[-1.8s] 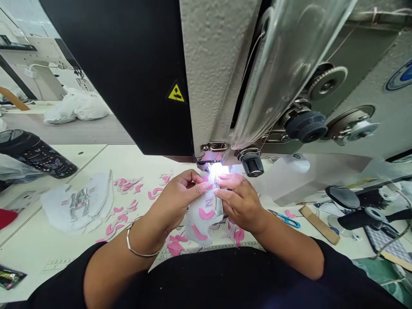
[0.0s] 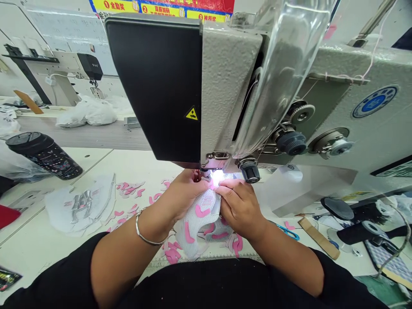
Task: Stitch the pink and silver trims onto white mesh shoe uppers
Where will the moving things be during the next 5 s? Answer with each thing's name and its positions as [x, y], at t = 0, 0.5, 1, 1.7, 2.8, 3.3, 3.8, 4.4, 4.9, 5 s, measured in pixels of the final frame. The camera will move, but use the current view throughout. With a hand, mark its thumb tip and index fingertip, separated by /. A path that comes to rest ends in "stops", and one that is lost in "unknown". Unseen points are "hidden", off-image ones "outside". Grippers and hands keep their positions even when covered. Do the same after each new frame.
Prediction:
white mesh shoe upper with pink trims: [203, 210] [205, 212] [205, 211] [205, 211] [205, 208] [202, 202] [197, 194] [199, 197] stops
left hand: [216, 184]/[211, 181] [216, 185]/[212, 181] [216, 183]/[212, 181] [214, 184]/[210, 180] [206, 205]/[212, 199] [198, 200]/[201, 196] [182, 175]/[179, 175] [175, 179]/[178, 184] [190, 178]/[195, 182] [191, 179]/[196, 183]
right hand: [222, 196]/[214, 190] [222, 198]/[214, 191] [223, 195]/[214, 190] [222, 195]/[214, 190] [224, 194]/[214, 184] [221, 192]/[213, 182] [217, 197]/[211, 186] [214, 194]/[212, 182] [218, 201]/[211, 189] [218, 203]/[210, 190]

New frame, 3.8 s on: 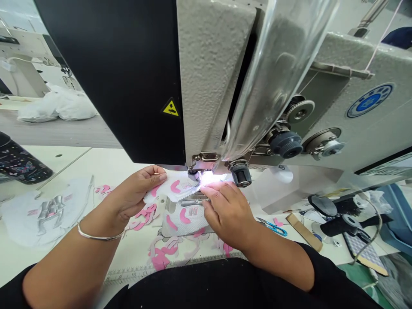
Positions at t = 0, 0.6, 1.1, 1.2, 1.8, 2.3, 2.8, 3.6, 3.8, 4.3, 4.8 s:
white mesh shoe upper with pink trims: [185, 197] [187, 200] [189, 202] [189, 202] [188, 203] [188, 208] [200, 207] [199, 208] [199, 208] [198, 213] [197, 214]
small pink and silver trim piece: hidden hidden hidden hidden hidden hidden [235, 193] [230, 197] [208, 196] [201, 193] [200, 193]
left hand: [168, 177]/[166, 177] [161, 181]/[164, 187] [178, 180]/[184, 184] [179, 181]/[184, 185] [181, 186]/[182, 185] [186, 199]/[175, 205] [196, 202]/[194, 207] unknown
right hand: [206, 200]/[201, 188] [203, 196]/[201, 183] [208, 204]/[200, 192] [207, 206]/[199, 193] [207, 205]/[199, 191] [240, 190]/[235, 182] [236, 192]/[235, 192] [232, 192]/[232, 192] [210, 192]/[211, 193] [206, 188]/[210, 194] [206, 192]/[209, 193]

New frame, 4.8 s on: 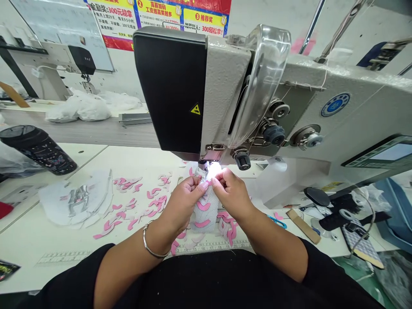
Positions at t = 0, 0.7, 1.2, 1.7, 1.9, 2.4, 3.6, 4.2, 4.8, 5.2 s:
white mesh shoe upper with pink trims: [205, 199] [203, 199] [195, 187] [202, 184] [201, 183] [201, 183] [212, 178] [212, 177] [212, 176] [211, 174]
left hand: [208, 183]/[207, 186] [210, 182]/[206, 186] [208, 177]/[206, 171] [209, 175]/[207, 173] [208, 173]/[205, 174] [209, 175]/[208, 174] [210, 187]/[213, 175] [204, 186]/[213, 177] stops
right hand: [213, 181]/[216, 183] [215, 181]/[217, 179] [217, 190]/[209, 179] [219, 189]/[211, 178] [219, 189]/[211, 176] [221, 186]/[211, 177] stops

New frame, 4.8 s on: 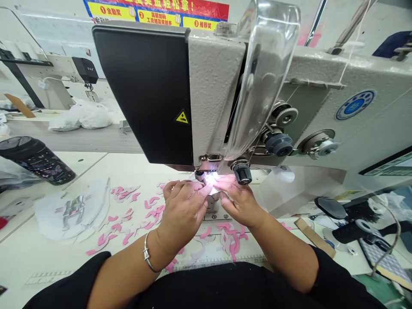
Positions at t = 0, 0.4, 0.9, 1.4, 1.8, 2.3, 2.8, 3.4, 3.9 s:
left hand: [203, 196]/[212, 187] [201, 196]/[210, 188] [201, 195]/[208, 187] [199, 193]/[207, 187] [198, 196]/[208, 187] [200, 200]/[207, 188] [200, 200]/[207, 188] [202, 199]/[204, 185] [202, 200]/[202, 184]
right hand: [223, 193]/[213, 187] [221, 197]/[212, 188] [219, 199]/[210, 188] [221, 199]/[208, 190] [219, 199]/[209, 190] [218, 198]/[209, 189] [217, 200]/[209, 188] [217, 198]/[210, 186] [219, 196]/[209, 186]

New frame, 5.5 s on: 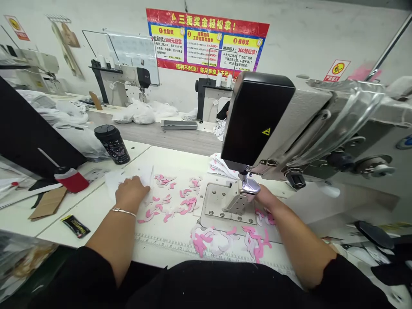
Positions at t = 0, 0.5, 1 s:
white mesh shoe upper with silver print: [129, 179] [132, 180] [161, 170]
left hand: [149, 187]/[139, 183] [146, 183]/[135, 181] [178, 185]/[171, 183]
right hand: [244, 192]/[246, 196] [267, 211]/[261, 211] [254, 238]/[246, 216]

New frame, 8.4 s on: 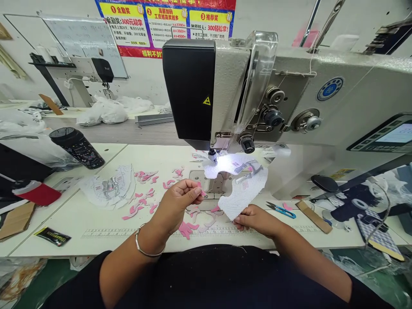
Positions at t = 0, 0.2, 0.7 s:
white mesh shoe upper with silver print: [243, 179] [243, 179] [237, 162]
small pink trim piece: [200, 189] [196, 175] [210, 168]
left hand: [200, 188]/[199, 189] [198, 176]/[195, 179] [213, 166]/[207, 169]
right hand: [233, 220]/[237, 227] [249, 226]/[253, 233] [221, 178]/[218, 170]

